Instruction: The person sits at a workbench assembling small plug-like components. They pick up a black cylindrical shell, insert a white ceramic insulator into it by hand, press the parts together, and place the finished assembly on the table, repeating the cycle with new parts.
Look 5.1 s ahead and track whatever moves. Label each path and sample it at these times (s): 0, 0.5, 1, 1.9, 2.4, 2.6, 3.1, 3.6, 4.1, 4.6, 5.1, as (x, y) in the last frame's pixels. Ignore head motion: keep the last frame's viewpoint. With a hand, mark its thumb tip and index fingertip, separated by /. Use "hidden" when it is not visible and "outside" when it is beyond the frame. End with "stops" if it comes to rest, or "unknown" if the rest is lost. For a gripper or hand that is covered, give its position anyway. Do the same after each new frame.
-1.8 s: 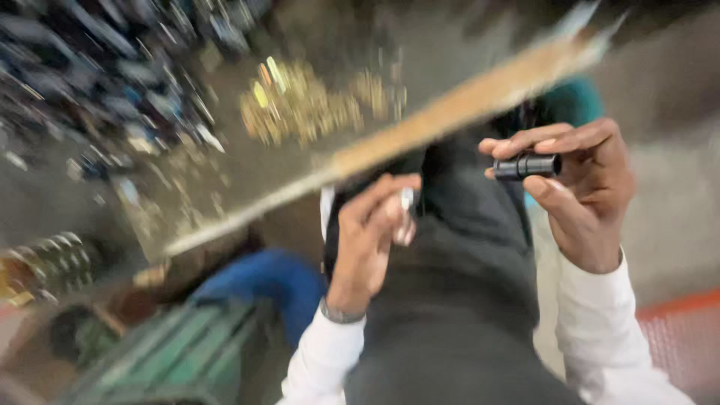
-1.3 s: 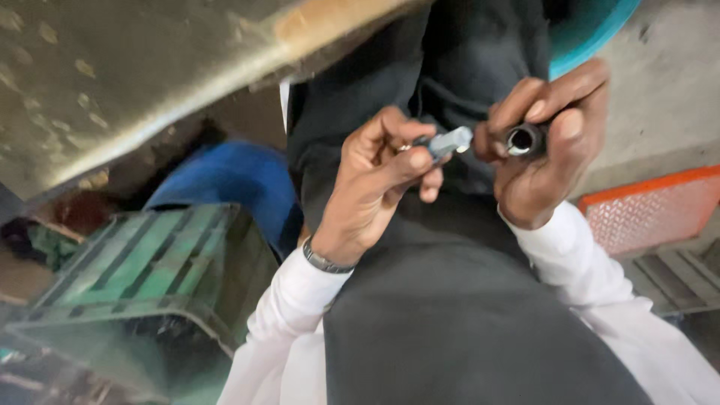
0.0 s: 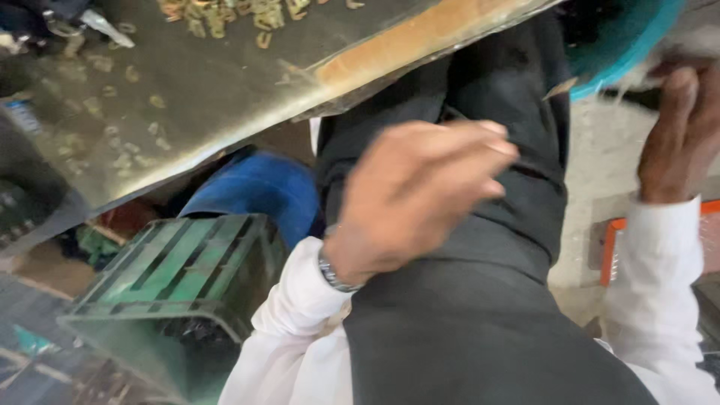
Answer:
grey lock core with keys: hidden hidden hidden (474, 136) (457, 135) (446, 132) (444, 153) (445, 163) (442, 176) (408, 160) (406, 132)
left hand: (484, 180)/(492, 147) outside outside (333, 114)/(322, 110) (406, 154)/(402, 137) (407, 159)/(405, 143) (409, 164)/(400, 155) (426, 168)/(414, 167) (441, 173)/(448, 153) (409, 166)/(411, 155) (389, 137)/(421, 99)
right hand: (686, 70)/(659, 90) (579, 106)/(565, 82) (414, 185)/(408, 147) (481, 156)/(446, 155) (469, 142)/(436, 142) (463, 143)/(436, 127) (444, 170)/(474, 156) (447, 169)/(469, 177) (439, 214)/(487, 191) outside outside

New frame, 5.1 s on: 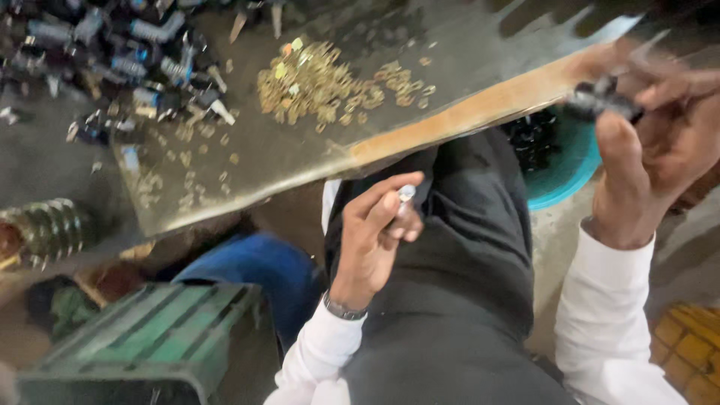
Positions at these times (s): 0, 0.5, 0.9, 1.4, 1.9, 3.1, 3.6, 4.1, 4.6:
grey lock core with keys: (406, 195) (429, 208) (446, 214) (471, 222) (482, 246) hidden hidden hidden hidden
black cylindrical shell: (602, 104) (508, 194) (505, 215) (505, 224) (516, 246) hidden hidden hidden hidden
grey lock core with keys: hidden hidden hidden hidden hidden hidden (395, 214) (446, 196) (430, 200)
left hand: (395, 195)/(417, 175) (415, 218)/(419, 207) (431, 223)/(439, 215) (452, 227)/(449, 223) (455, 250)/(462, 242) (193, 80)/(183, 62) (387, 202)/(365, 163) (365, 171)/(356, 159) (406, 202)/(401, 189)
right hand: (579, 125)/(625, 113) (521, 207)/(506, 183) (531, 202)/(509, 198) (517, 217)/(519, 208) (514, 229)/(520, 233) (455, 208)/(451, 204) (396, 220)/(390, 217) (454, 205)/(431, 204) (444, 208)/(432, 196)

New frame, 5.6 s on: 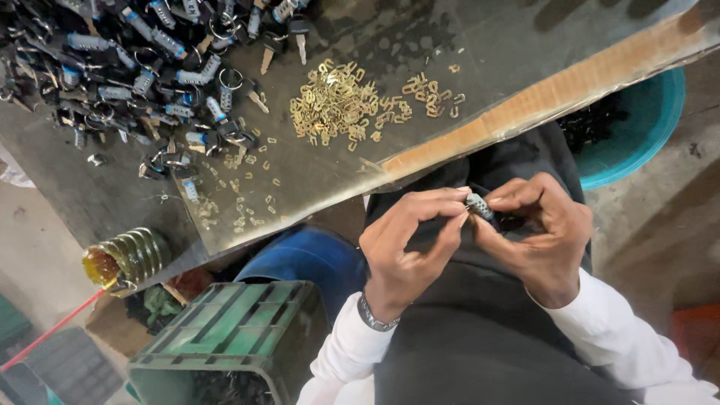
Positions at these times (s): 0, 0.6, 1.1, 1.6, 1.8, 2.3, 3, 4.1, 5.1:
grey lock core with keys: (479, 207) (502, 215) (514, 214) (516, 211) (521, 211) (450, 213) (449, 188) hidden hidden
black cylindrical shell: hidden hidden hidden hidden hidden hidden (627, 87) (553, 218) hidden
left hand: (458, 210)/(453, 205) (488, 220)/(482, 214) (503, 221)/(497, 215) (509, 215)/(501, 214) (509, 213)/(507, 204) (453, 220)/(451, 199) (437, 201)/(463, 170) (520, 244)/(540, 222) (236, 93)/(222, 84)
right hand: (475, 218)/(509, 206) (497, 221)/(531, 218) (505, 223)/(537, 220) (506, 217)/(537, 219) (510, 216)/(541, 218) (601, 118)/(638, 96) (587, 105)/(652, 83) (548, 197)/(552, 213) (493, 214)/(482, 212)

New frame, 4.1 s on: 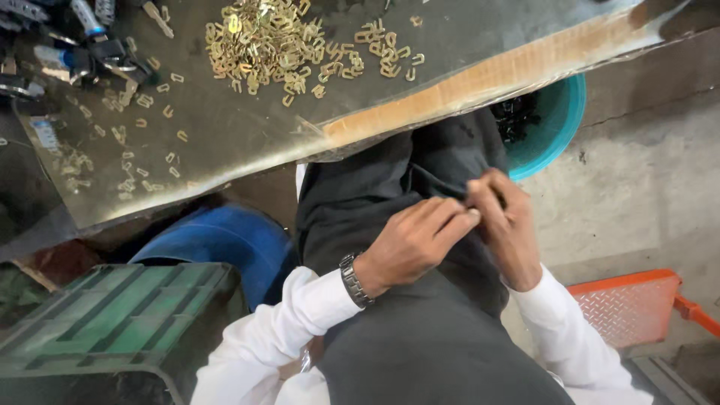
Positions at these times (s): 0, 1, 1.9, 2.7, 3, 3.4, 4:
grey lock core with keys: hidden hidden (414, 194) (406, 180) (410, 180) (411, 187) (421, 190)
small brass clip: hidden hidden hidden hidden (366, 183) (400, 186) (402, 186)
left hand: (458, 228)/(481, 206) (122, 1)/outside (364, 151)/(335, 93) (305, 136)/(295, 131) (351, 183)/(352, 173) (392, 192)/(388, 181) (390, 192)/(384, 176)
right hand: (484, 183)/(485, 199) (440, 194)/(427, 192) (417, 203)/(401, 211) (410, 187)/(390, 195) (421, 187)/(391, 189) (423, 195)/(396, 205) (431, 196)/(403, 207)

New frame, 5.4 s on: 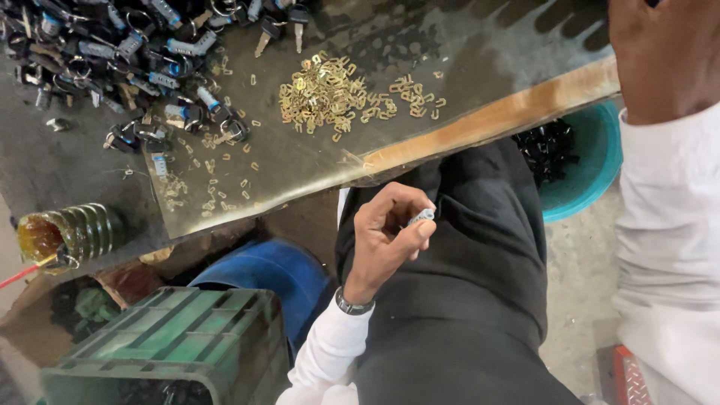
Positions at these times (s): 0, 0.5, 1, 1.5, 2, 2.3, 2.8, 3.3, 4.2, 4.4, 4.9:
grey lock core with keys: (422, 218) (410, 202) (446, 203) (443, 212) (503, 187) (531, 175) (569, 159) (588, 181) hidden hidden hidden
black cylindrical shell: hidden (642, 47) (487, 208) (476, 206) (465, 210) (577, 177) (605, 165) (625, 186) hidden hidden hidden
left hand: (429, 220)/(425, 209) (418, 211)/(426, 191) (433, 212)/(434, 198) (432, 222)/(421, 215) (455, 247)/(460, 225) (486, 253)/(488, 224) (504, 278)/(516, 258) (483, 279)/(487, 270) (331, 52)/(312, 23) unknown
right hand: (628, 8)/(637, 11) (593, 92)/(620, 77) (513, 193)/(497, 189) (482, 189)/(484, 193) (478, 205)/(479, 214) (577, 170)/(575, 170) (600, 146)/(601, 139) (620, 150)/(621, 159) (475, 198)/(475, 184) (474, 191)/(473, 185) (497, 187)/(493, 174)

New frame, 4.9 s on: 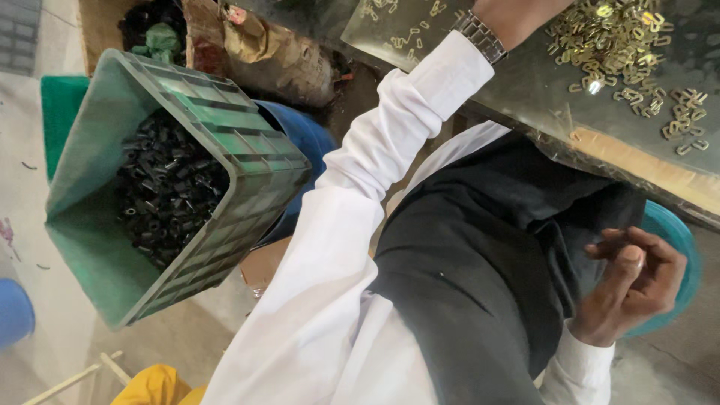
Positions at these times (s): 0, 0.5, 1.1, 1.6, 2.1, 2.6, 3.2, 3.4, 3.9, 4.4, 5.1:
grey lock core with keys: hidden outside (560, 234) (609, 238) (590, 235) (589, 230) (576, 226) (574, 222) (606, 218) (595, 206) (560, 227)
right hand: (635, 255)/(628, 243) (642, 237)/(633, 225) (559, 245)/(559, 231) (604, 250)/(612, 242) (599, 248)/(593, 248) (596, 246)/(584, 228) (582, 238)/(578, 224) (580, 234)/(573, 229) (604, 236)/(592, 242) (599, 233)/(589, 235) (565, 242)/(563, 235)

